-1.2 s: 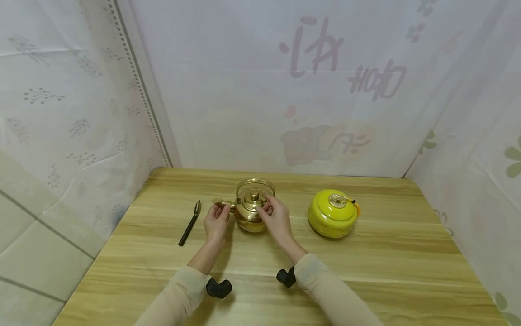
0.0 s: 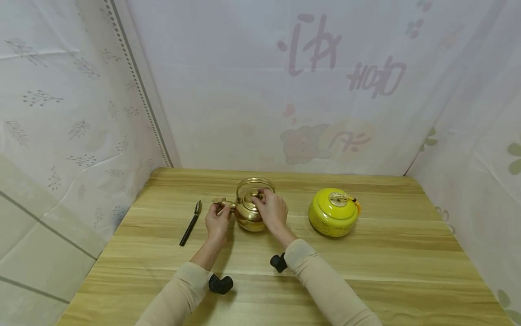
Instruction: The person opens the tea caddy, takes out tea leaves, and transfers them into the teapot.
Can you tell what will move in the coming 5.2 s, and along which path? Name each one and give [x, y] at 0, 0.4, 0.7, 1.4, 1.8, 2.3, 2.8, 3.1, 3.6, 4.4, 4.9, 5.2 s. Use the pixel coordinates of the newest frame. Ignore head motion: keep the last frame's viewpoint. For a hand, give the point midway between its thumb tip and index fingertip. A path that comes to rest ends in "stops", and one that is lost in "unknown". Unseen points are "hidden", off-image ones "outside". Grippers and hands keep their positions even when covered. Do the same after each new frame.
gold teapot lid: [254, 197] [254, 197] [254, 197] [254, 197] [255, 197] [255, 199] [264, 229] [267, 242] [264, 251] [264, 253] [268, 249] [268, 249]
left hand: [220, 203] [220, 203] [221, 203] [220, 203] [221, 203] [220, 203] [221, 203] [220, 203] [220, 202] [220, 203] [214, 209] [218, 221]
right hand: [247, 195] [248, 195] [248, 194] [248, 195] [248, 194] [251, 195] [260, 227] [261, 242] [258, 251] [257, 250] [277, 243] [298, 234]

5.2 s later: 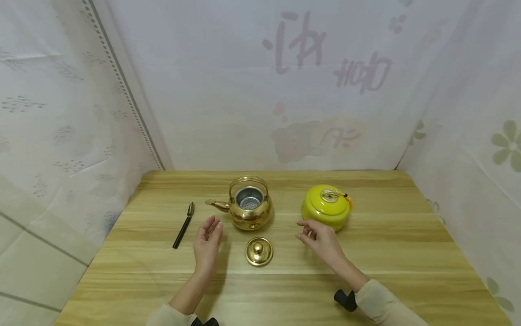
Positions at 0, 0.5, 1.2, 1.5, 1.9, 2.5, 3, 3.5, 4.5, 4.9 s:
left hand: [210, 222] [265, 217] [295, 208] [300, 207] [303, 205] stops
right hand: [291, 232] [324, 211] [331, 196] [330, 193] [328, 194] stops

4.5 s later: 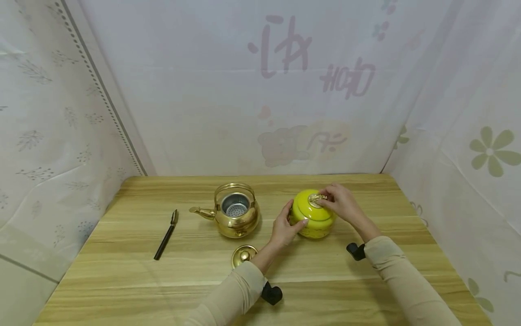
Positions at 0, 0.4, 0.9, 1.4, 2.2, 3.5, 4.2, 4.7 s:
yellow tea caddy lid with tassel: [314, 204] [314, 203] [314, 203] [314, 203] [314, 203] [336, 210] [348, 252] [344, 265]
right hand: [313, 200] [312, 200] [312, 200] [312, 200] [313, 199] [338, 206] [348, 249] [341, 263]

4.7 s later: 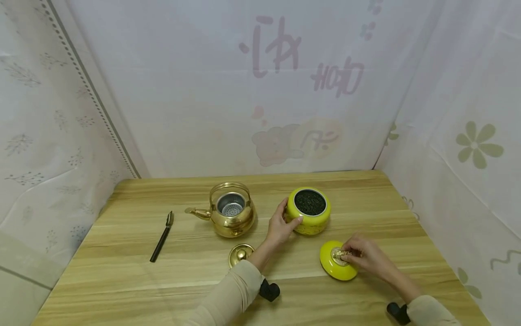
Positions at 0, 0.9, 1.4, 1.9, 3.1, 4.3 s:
left hand: [288, 207] [288, 208] [287, 209] [278, 220] [146, 245] [149, 250]
right hand: [336, 258] [337, 255] [339, 228] [328, 212] [317, 207] [317, 208]

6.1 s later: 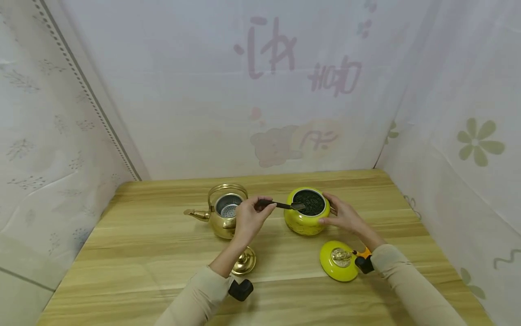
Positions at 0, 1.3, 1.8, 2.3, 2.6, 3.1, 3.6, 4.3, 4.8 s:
dark tea scoop: [282, 206] [293, 202] [294, 203] [294, 205] [292, 204] [286, 203] [270, 208] [220, 216] [203, 215]
scoopful of dark tea leaves: hidden hidden [309, 203] [309, 203] [309, 202] [305, 200] [291, 201] [242, 206] [223, 207]
left hand: [268, 203] [288, 201] [289, 203] [285, 204] [281, 203] [272, 203] [253, 209] [200, 221] [184, 218]

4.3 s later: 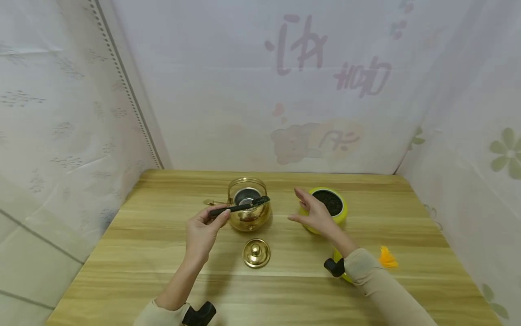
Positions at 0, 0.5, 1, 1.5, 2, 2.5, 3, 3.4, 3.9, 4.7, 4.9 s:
dark tea scoop: [239, 207] [223, 205] [225, 203] [231, 201] [234, 199] [228, 202] [225, 204] [234, 206] [273, 205] [309, 202] [310, 202]
scoopful of dark tea leaves: [261, 200] [243, 199] [244, 199] [250, 198] stops
left hand: [221, 211] [205, 207] [208, 204] [215, 199] [221, 197] [213, 201] [208, 204] [216, 206] [257, 203] [297, 197] [300, 196]
right hand: [285, 203] [260, 203] [254, 204] [254, 204] [254, 204] [254, 204] [259, 203] [280, 204] [335, 202] [334, 210] [334, 210]

